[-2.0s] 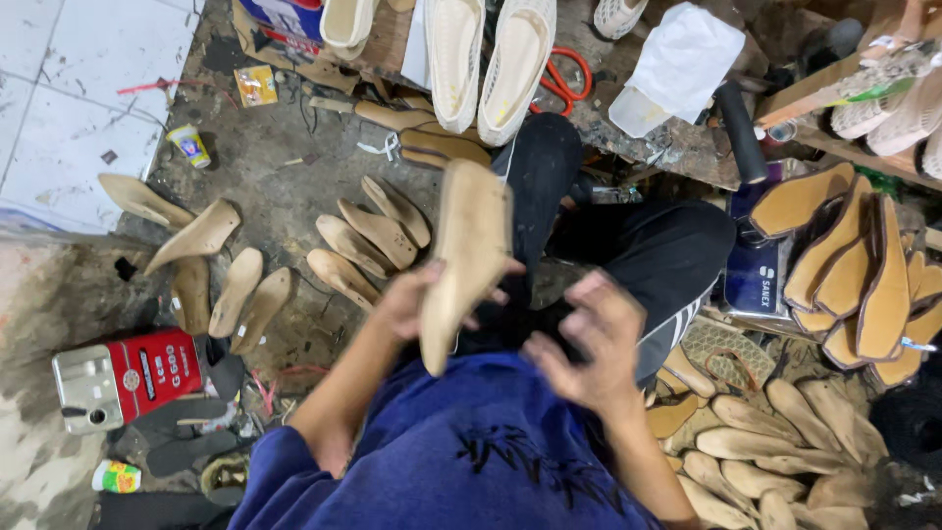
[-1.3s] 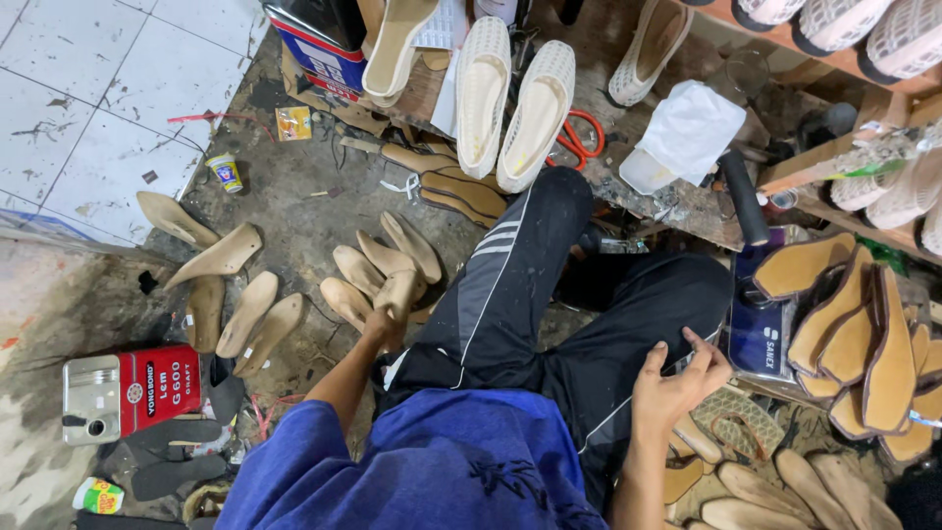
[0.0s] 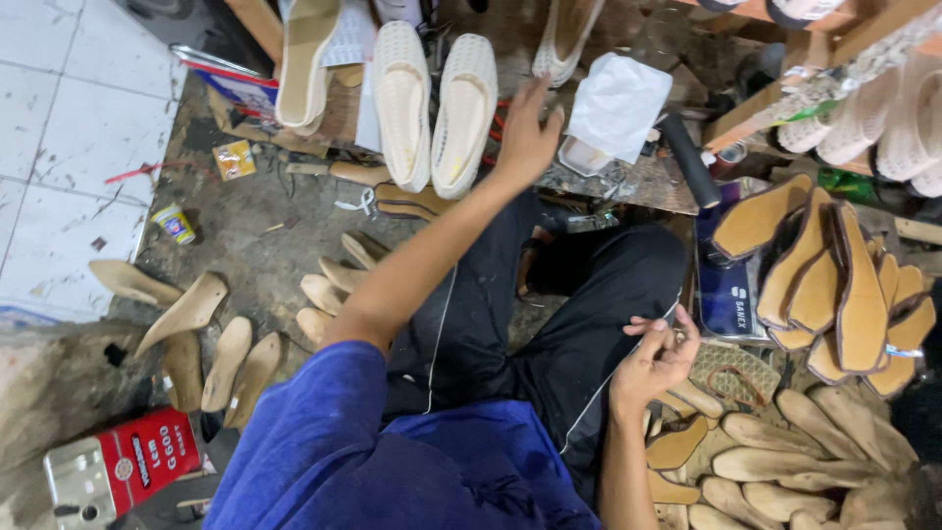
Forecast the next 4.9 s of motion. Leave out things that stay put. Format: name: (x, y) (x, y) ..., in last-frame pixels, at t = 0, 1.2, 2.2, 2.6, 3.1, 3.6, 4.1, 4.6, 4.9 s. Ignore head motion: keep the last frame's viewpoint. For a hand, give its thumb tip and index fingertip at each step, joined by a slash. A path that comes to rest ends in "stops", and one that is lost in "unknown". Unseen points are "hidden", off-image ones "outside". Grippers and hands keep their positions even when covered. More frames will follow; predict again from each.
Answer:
white mesh shoe with black sole: (567, 37) (576, 335) (588, 323) (586, 330) (562, 333) (564, 328) (550, 334) (552, 341) (548, 346)
left hand: (563, 102)/(552, 57) (497, 253)/(531, 282) (539, 245)/(556, 253) (542, 249)/(559, 256) (556, 241)/(544, 221) (575, 220)/(583, 223) (566, 217)/(576, 221) (575, 220)/(586, 228) (602, 254)/(601, 263)
right hand: (661, 321)/(677, 309) (558, 388)/(588, 330) (612, 333)/(569, 331) (600, 338)/(563, 337) (613, 266)/(602, 262) (564, 244)/(547, 249) (564, 244)/(563, 248) (585, 228)/(579, 244) (621, 285)/(614, 285)

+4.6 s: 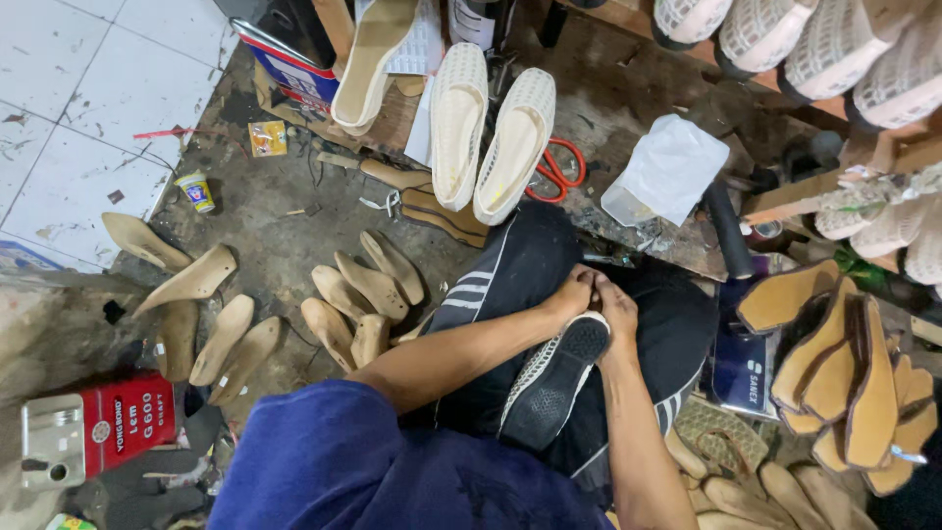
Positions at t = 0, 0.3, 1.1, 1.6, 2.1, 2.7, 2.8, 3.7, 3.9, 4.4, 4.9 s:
white mesh shoe with black sole: (553, 381) (548, 397) (599, 461) (478, 246) (546, 288) (581, 285) (574, 279) (615, 293) (577, 283) (638, 376) (618, 276)
wooden shoe last: hidden hidden hidden (535, 435) (514, 529) stops
left hand: (599, 268)/(609, 278) (625, 312)/(622, 319) (577, 359)/(634, 393) (424, 239)/(516, 244) (494, 242)/(571, 253) (500, 292)/(539, 253) (506, 286)/(547, 257) (559, 319)/(570, 262) (528, 292)/(556, 268) (566, 355)/(594, 339) (493, 330)/(509, 287)
right hand: (608, 278)/(600, 293) (640, 347)/(632, 345) (671, 414)/(736, 386) (505, 405)/(506, 386) (523, 421)/(567, 353) (534, 394)/(570, 337) (534, 396)/(567, 336) (566, 388)/(578, 360) (544, 407)/(596, 359) (628, 397)/(645, 342) (607, 387)/(647, 338)

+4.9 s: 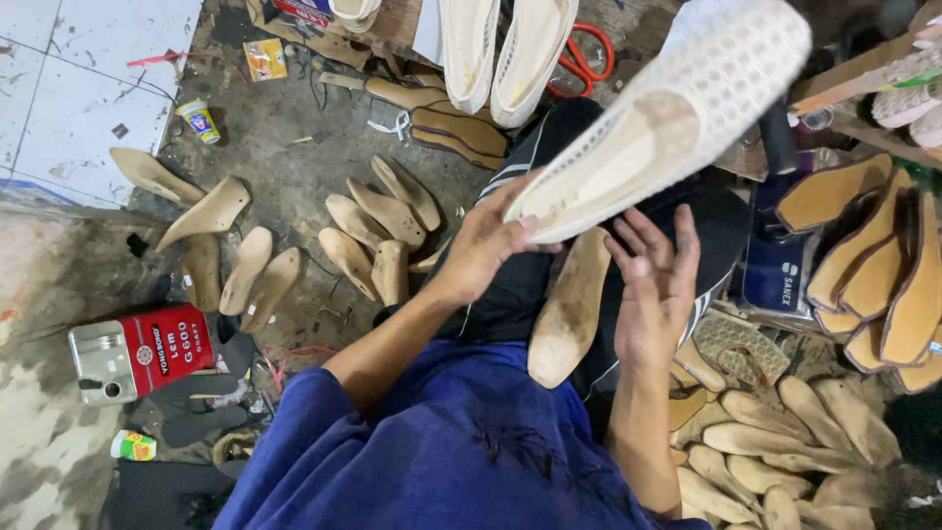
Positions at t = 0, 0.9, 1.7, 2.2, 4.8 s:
white mesh shoe with black sole: (662, 130) outside stops
wooden shoe last: (570, 309) (571, 292) (605, 285) (566, 303) (359, 231)
left hand: (522, 215)/(537, 173) (411, 64)/(379, 42) (601, 232)/(600, 223) (551, 246)/(599, 309) outside
right hand: (642, 266)/(685, 217) (538, 304)/(590, 255) (579, 294)/(631, 237) (602, 348)/(641, 284) (667, 285)/(724, 263)

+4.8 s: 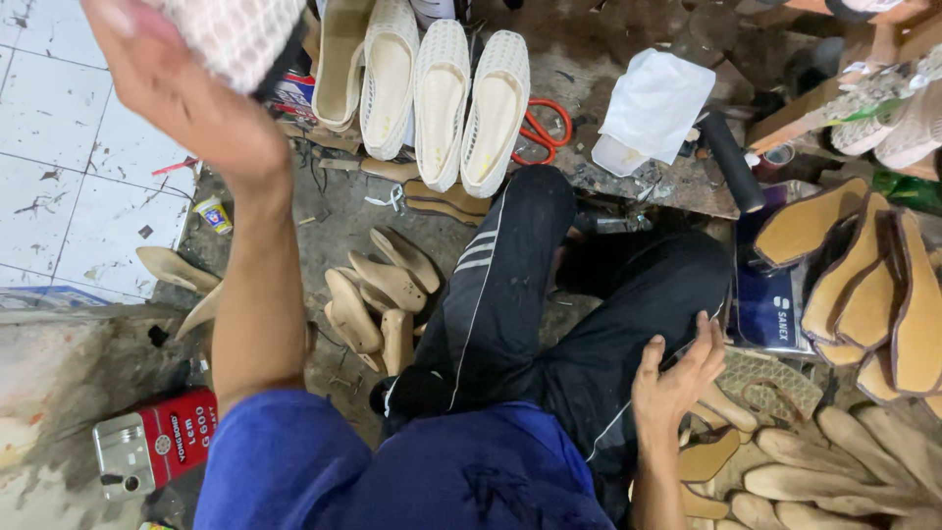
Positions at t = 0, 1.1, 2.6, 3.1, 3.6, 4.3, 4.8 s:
white mesh shoe with black sole: (235, 37) (632, 344) (613, 331) (590, 332) (568, 350) (579, 334) (576, 330)
wooden shoe last: hidden (598, 317) (578, 315) hidden hidden hidden hidden
left hand: (111, 63)/(202, 53) (561, 255)/(581, 259) (567, 256)/(603, 269) (568, 261)/(603, 275) (571, 264)/(594, 279) (595, 226)/(591, 225) (612, 228)/(607, 229)
right hand: (656, 337)/(708, 310) (659, 385)/(606, 365) (649, 357)/(602, 353) (596, 364)/(604, 342) (609, 313)/(626, 292) (608, 233)/(594, 248) (598, 236)/(583, 242)

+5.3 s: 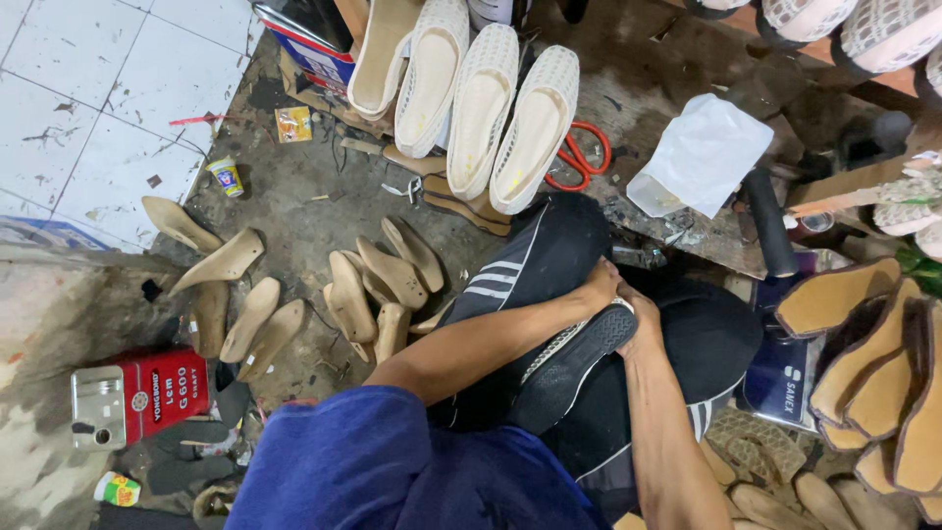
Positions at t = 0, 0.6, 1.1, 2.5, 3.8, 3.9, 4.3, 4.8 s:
white mesh shoe with black sole: (574, 365) (579, 369) (582, 360) (664, 433) (531, 248) (537, 246) (437, 156) (379, 81)
wooden shoe last: hidden hidden hidden (567, 369) (567, 369) (567, 369) (567, 369) (577, 340)
left hand: (627, 275)/(622, 278) (618, 256)/(625, 262) (616, 247)/(626, 262) (630, 289)/(676, 295) (471, 223)/(531, 218) (479, 225)/(535, 217) (418, 172)/(402, 151) (438, 94)/(414, 53)
right hand: (618, 279)/(604, 269) (623, 286)/(610, 267) (622, 274)/(609, 265) (663, 466)/(668, 403) (504, 395)/(518, 380) (514, 388)/(525, 376) (531, 386)/(566, 338) (533, 375)/(578, 336)

